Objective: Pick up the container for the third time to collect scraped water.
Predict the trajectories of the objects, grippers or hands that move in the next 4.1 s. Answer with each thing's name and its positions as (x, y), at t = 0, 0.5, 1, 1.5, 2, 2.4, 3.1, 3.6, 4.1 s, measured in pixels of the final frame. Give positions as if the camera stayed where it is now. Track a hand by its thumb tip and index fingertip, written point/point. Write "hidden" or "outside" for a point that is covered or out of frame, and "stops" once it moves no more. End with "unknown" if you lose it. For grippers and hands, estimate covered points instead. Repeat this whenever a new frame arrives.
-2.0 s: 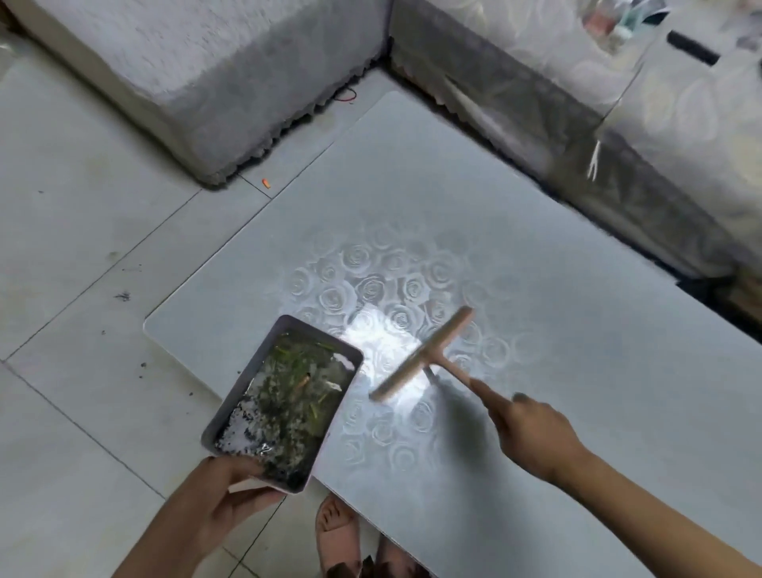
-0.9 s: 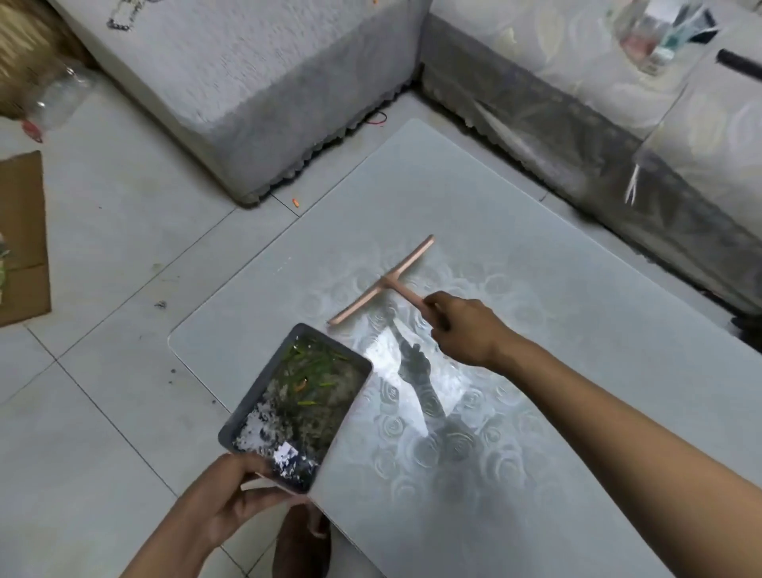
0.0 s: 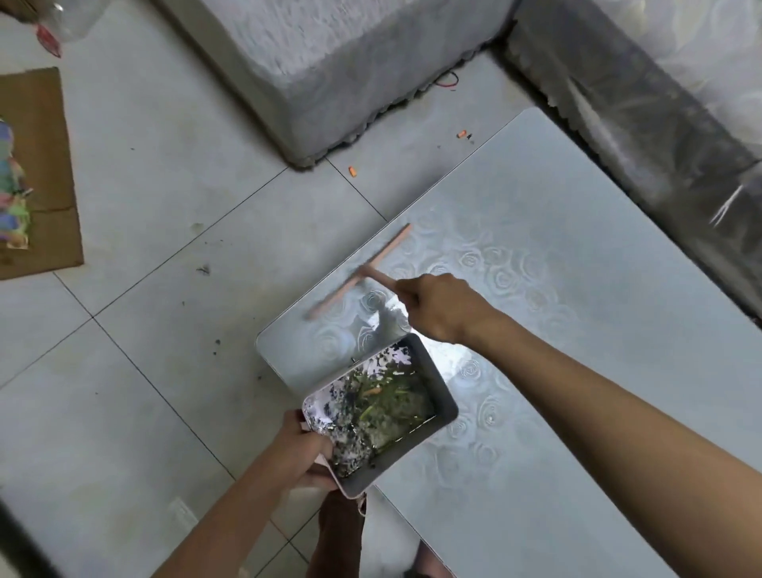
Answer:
rectangular container of scraps and water: (379, 414) (340, 435) (326, 462) (318, 486) (311, 513) (324, 536) (445, 548) (486, 441) (508, 402)
pink squeegee: (367, 272) (380, 283) (407, 325) (469, 404) (411, 390) (356, 353) (585, 462) (623, 480) (583, 435)
left hand: (327, 459)/(322, 421) (285, 487)/(283, 439) (270, 521)/(273, 466) (266, 549)/(269, 491) outside/(262, 519) outside/(280, 546) outside/(398, 572) (462, 509)/(471, 498) (475, 461)/(485, 453)
right hand: (410, 298)/(369, 269) (436, 306)/(389, 280) (468, 353)/(412, 320) (530, 425)/(484, 395) (481, 433)/(435, 392) (411, 373)/(367, 345) (663, 525)/(631, 487) (692, 560)/(670, 513) (628, 509)/(606, 458)

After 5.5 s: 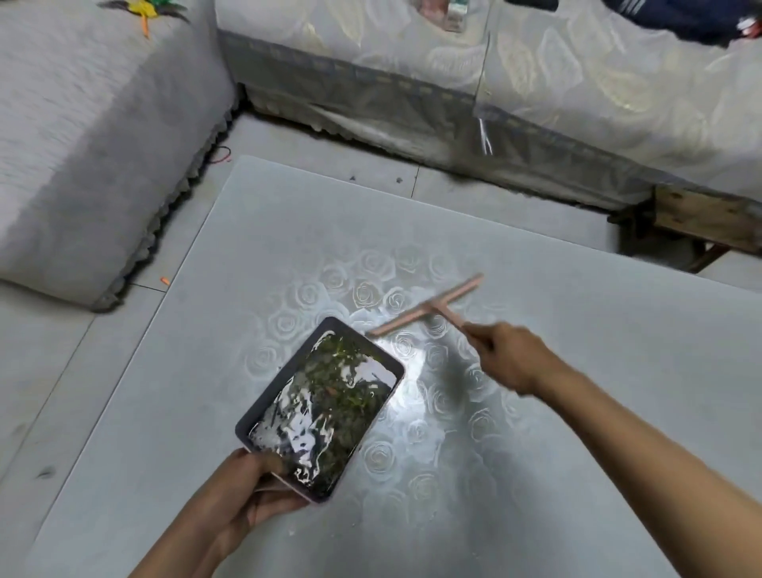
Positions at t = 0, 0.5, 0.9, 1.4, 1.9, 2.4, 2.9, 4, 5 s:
rectangular container of scraps and water: (320, 408) (345, 379) (358, 384) (388, 402) (384, 455) (338, 536) outside outside outside
pink squeegee: (436, 306) (427, 252) (499, 296) (553, 418) (575, 473) (338, 402) (286, 495) outside (360, 514)
left hand: (285, 479)/(302, 467) (309, 444)/(323, 433) (321, 449)/(336, 440) (355, 471)/(370, 465) (358, 539)/(374, 535) outside outside outside outside
right hand: (473, 343)/(453, 332) (471, 277)/(449, 266) (550, 326)/(521, 310) (606, 455)/(551, 401) (636, 534)/(593, 472) (388, 408)/(376, 400) (351, 502)/(333, 488) outside (419, 521)/(417, 517)

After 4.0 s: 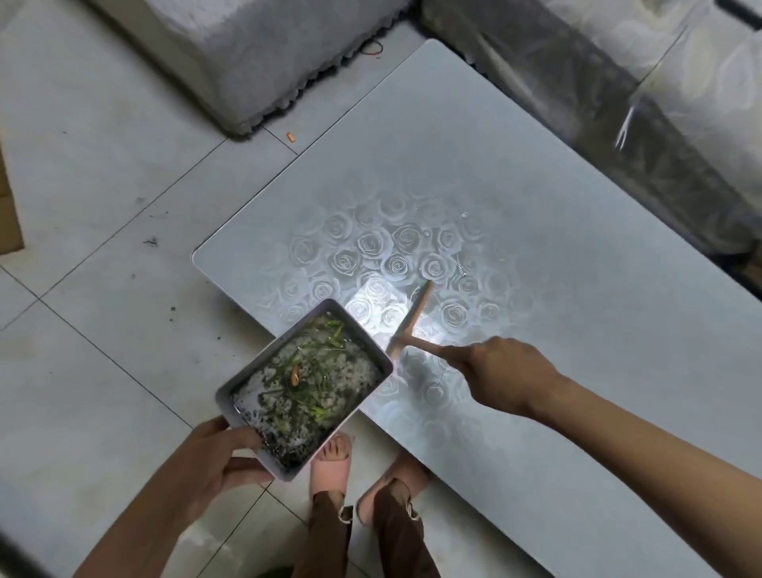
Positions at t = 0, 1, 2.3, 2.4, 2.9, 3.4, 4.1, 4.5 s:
rectangular container of scraps and water: (305, 389) (349, 361) (392, 365) (393, 369) (388, 392) (359, 443) (335, 484) (322, 491)
pink squeegee: (402, 338) (469, 308) (517, 294) (487, 254) (525, 325) (305, 291) (311, 313) (406, 357)
left hand: (260, 444)/(268, 427) (307, 416)/(316, 406) (366, 426)/(372, 416) (368, 431)/(375, 419) (368, 464)/(372, 452) (330, 522)/(329, 495) (295, 563)/(291, 538) (281, 568)/(282, 544)
right hand: (464, 358)/(420, 338) (519, 322)/(507, 330) (568, 290)/(526, 283) (532, 261)/(485, 248) (575, 336)/(536, 325) (348, 292)/(335, 296) (357, 307)/(307, 299) (460, 347)/(407, 348)

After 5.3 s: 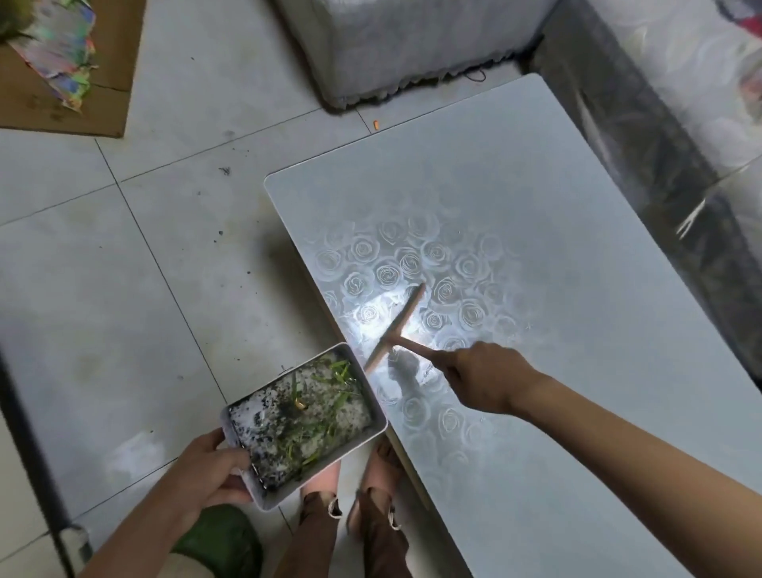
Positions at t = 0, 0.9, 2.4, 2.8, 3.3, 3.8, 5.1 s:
rectangular container of scraps and water: (304, 424) (339, 419) (353, 462) (362, 447) stops
pink squeegee: (393, 338) (495, 412) (525, 385) (498, 395) (440, 428) (418, 448) (479, 392)
left hand: (248, 474)/(252, 442) (299, 474)/(300, 456) (385, 510)/(382, 492) (391, 493)/(386, 480) (393, 498)/(380, 480) (391, 497)/(383, 485) (398, 495)/(391, 482)
right hand: (446, 359)/(402, 330) (564, 448)/(523, 419) (596, 370)/(613, 378) (572, 375)/(581, 381) (505, 399)/(511, 395) (472, 414)/(484, 399) (553, 377)/(563, 373)

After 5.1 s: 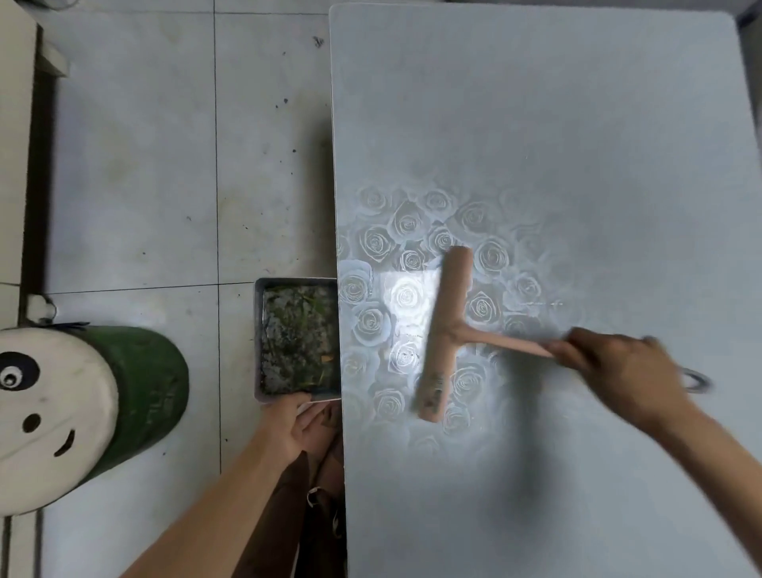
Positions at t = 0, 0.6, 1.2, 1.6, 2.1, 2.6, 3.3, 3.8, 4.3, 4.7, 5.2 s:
rectangular container of scraps and water: (302, 338) (302, 340) (301, 339) (299, 335) (299, 314) (300, 303) (300, 303) (299, 305) (304, 305) stops
pink squeegee: (454, 333) (364, 325) (523, 369) (526, 343) (549, 340) (504, 324) (504, 337) (457, 321) (415, 304) (373, 276) (364, 174)
left hand: (313, 402)/(313, 386) (314, 404)/(311, 390) (317, 403)/(318, 393) (316, 398)/(316, 388) (315, 376)/(318, 367) (314, 362)/(314, 353) (313, 364)/(311, 353) (312, 363)/(304, 351) (315, 361)/(305, 350) (316, 361)/(305, 352) (311, 355)/(301, 347)
right hand: (554, 348)/(571, 359) (442, 316)/(464, 323) (635, 404)/(650, 423) (625, 384)/(630, 401) (658, 347)/(671, 365) (603, 317)/(617, 330) (610, 378)/(594, 354) (551, 351)/(528, 322) (502, 327)/(480, 299) (459, 308)/(440, 282) (429, 247)/(418, 225)

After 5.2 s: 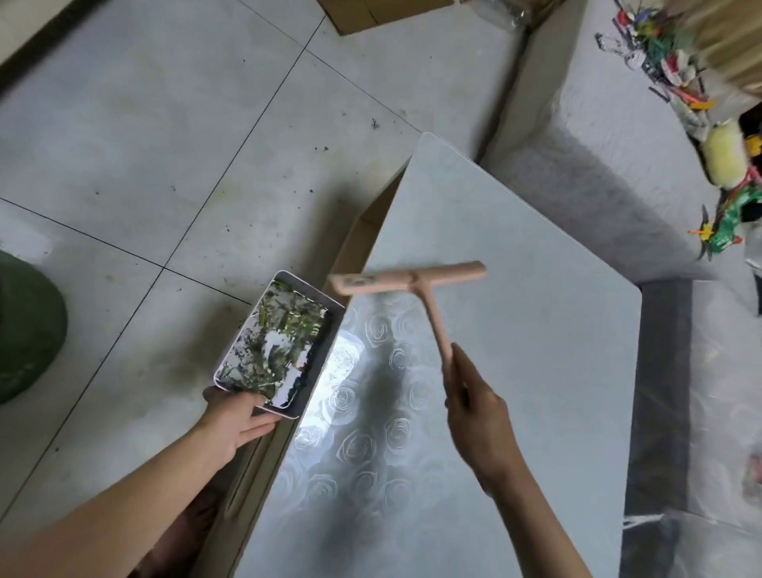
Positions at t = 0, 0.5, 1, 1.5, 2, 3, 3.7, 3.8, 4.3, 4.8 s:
rectangular container of scraps and water: (280, 343) (263, 334) (241, 339) (261, 394) (308, 433) (318, 417) (313, 436) (312, 439) (321, 453) (348, 503)
pink squeegee: (418, 282) (395, 368) (438, 385) outside (379, 551) outside outside outside outside outside
left hand: (260, 404)/(248, 388) (233, 397)/(225, 382) (190, 419)/(200, 404) (179, 506)/(193, 476) (228, 530)/(248, 527) (251, 516)/(263, 487) (220, 526)/(240, 527) (220, 526)/(239, 531) (225, 539)/(243, 538) outside
right hand: (446, 371)/(440, 345) (406, 470)/(419, 419) (443, 450)/(437, 408) outside outside outside outside outside outside outside

